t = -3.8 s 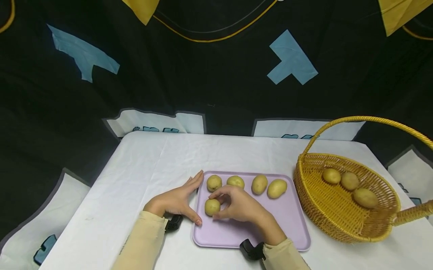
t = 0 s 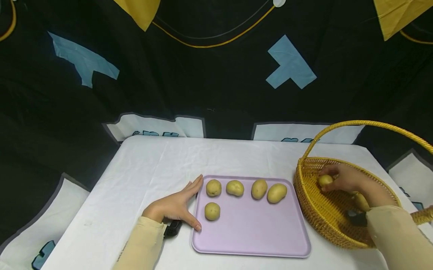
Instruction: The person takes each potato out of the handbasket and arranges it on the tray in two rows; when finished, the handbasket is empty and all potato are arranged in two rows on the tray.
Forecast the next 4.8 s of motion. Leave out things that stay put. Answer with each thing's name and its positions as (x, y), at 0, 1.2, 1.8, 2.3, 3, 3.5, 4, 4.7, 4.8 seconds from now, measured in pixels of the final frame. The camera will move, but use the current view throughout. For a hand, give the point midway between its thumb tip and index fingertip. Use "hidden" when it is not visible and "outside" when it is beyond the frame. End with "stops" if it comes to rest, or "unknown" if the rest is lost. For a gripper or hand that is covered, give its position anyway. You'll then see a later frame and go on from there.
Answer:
smooth yellow potato: (326, 181) (315, 168) (277, 185) (247, 204) (235, 212) (236, 213) stops
right hand: (314, 181) (303, 166) (266, 184) (237, 207) (226, 213) (227, 214) (230, 213) (245, 199) (247, 198)

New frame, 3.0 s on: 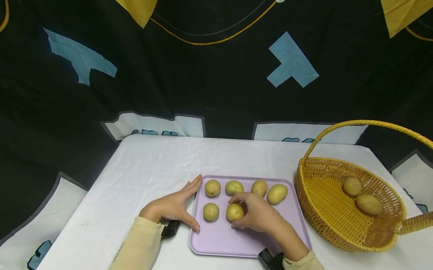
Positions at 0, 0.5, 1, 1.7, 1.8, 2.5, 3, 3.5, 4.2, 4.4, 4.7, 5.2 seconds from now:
oval brownish potato: (352, 186) (352, 186) (352, 186) (352, 186) (352, 186) (352, 186) (352, 186) (352, 186) (351, 187) (349, 189) (344, 192) (342, 187)
right hand: (225, 214) (226, 216) (229, 214) (244, 201) (247, 200) (291, 187) (319, 175) (336, 176) (340, 183) (334, 188) (330, 191) (326, 183)

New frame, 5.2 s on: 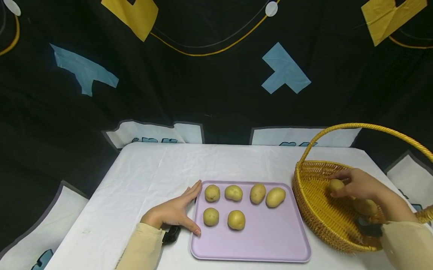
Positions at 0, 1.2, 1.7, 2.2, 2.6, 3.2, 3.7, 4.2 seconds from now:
oval brownish potato: (336, 187) (309, 185) (286, 199) (273, 210) (263, 217) stops
right hand: (323, 185) (295, 183) (272, 199) (259, 212) (252, 220) (248, 221) (250, 218) (260, 207)

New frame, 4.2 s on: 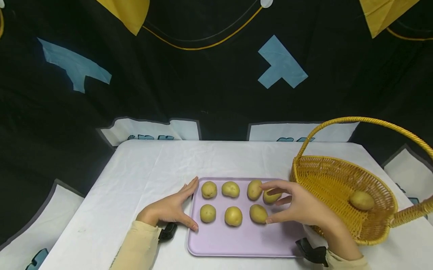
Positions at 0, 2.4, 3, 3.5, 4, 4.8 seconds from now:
large oval potato: (361, 200) hidden hidden (339, 188) (327, 183) (292, 198)

